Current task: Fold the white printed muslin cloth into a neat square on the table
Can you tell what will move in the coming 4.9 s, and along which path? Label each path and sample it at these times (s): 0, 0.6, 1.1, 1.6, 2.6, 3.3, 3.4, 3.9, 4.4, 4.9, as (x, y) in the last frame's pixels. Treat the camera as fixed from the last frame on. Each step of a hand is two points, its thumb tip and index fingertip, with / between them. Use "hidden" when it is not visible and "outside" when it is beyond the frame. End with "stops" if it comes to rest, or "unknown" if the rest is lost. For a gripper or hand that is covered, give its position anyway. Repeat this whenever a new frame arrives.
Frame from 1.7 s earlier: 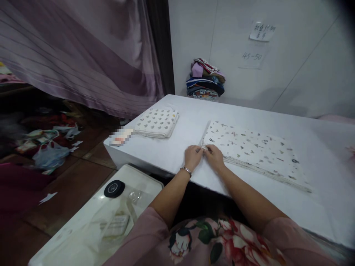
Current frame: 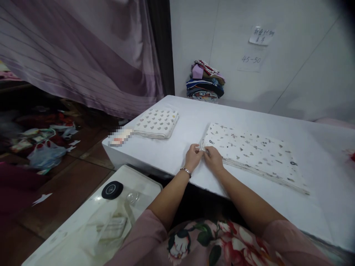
white muslin cloth with small mixed prints: (247, 151) (247, 151) (244, 147) (243, 146) (243, 146) (242, 147) (242, 146) (240, 146) (244, 151) (245, 150)
right hand: (205, 152)/(203, 150) (207, 156)/(199, 150) (219, 162)/(216, 154) (320, 190)/(312, 185) (315, 185)/(309, 184) (308, 185)/(305, 189) (306, 180)/(306, 189) (303, 179)/(303, 181) (303, 190)/(302, 185) (281, 172)/(278, 164)

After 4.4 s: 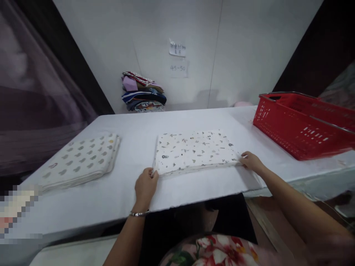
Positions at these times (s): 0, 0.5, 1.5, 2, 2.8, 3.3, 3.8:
left hand: (155, 173)/(153, 170) (155, 174)/(152, 170) (154, 176)/(153, 172) (153, 169)/(152, 167) (166, 136)/(161, 136) (163, 128)/(159, 129) (158, 140)/(160, 142)
right hand: (240, 160)/(240, 157) (224, 155)/(221, 149) (174, 159)/(174, 152) (206, 140)/(206, 135) (218, 133)/(224, 131) (218, 126)/(220, 123) (215, 133)/(213, 128)

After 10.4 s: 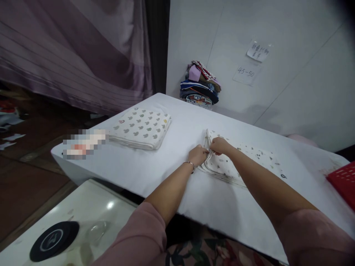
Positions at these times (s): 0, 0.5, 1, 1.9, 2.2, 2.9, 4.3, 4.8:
left hand: (205, 153)/(209, 153) (204, 153)/(207, 150) (205, 152)/(207, 145) (206, 150)/(203, 151) (205, 148)/(204, 149) (205, 147)/(205, 149) (205, 149)/(206, 147) (206, 152)/(204, 150)

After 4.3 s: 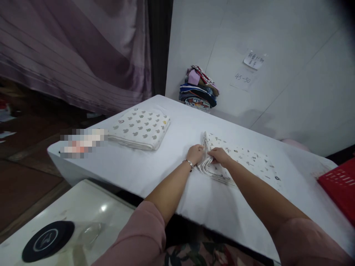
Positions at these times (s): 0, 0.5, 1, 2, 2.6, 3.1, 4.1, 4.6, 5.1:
left hand: (203, 151)/(204, 149) (203, 153)/(201, 152) (203, 151)/(202, 147) (209, 154)/(206, 151) (210, 154)/(208, 152) (210, 154)/(208, 152) (210, 155)/(208, 153) (205, 152)/(203, 148) (203, 152)/(201, 149)
right hand: (207, 153)/(210, 153) (209, 153)/(211, 153) (210, 154)/(211, 153) (212, 141)/(210, 139) (206, 138)/(200, 133) (208, 139)/(203, 133) (208, 137)/(205, 135) (207, 132)/(206, 132) (204, 131)/(202, 129)

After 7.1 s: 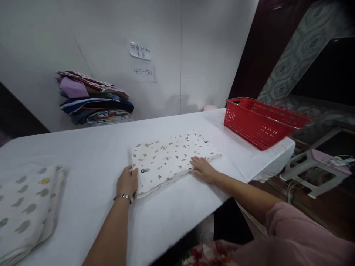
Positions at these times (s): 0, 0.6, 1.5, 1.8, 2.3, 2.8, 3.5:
white muslin cloth with small mixed prints: (170, 157) (172, 157) (174, 157) (180, 161) stops
left hand: (136, 169)/(133, 167) (137, 169)/(132, 167) (135, 170)/(134, 165) (137, 178)/(133, 175) (139, 182)/(133, 181) (150, 173)/(141, 168) unknown
right hand: (193, 170)/(189, 161) (217, 150)/(219, 153) (216, 153)/(220, 154) (221, 159)/(225, 160) (208, 159)/(205, 152) (200, 159)/(198, 152) (170, 153)/(169, 146)

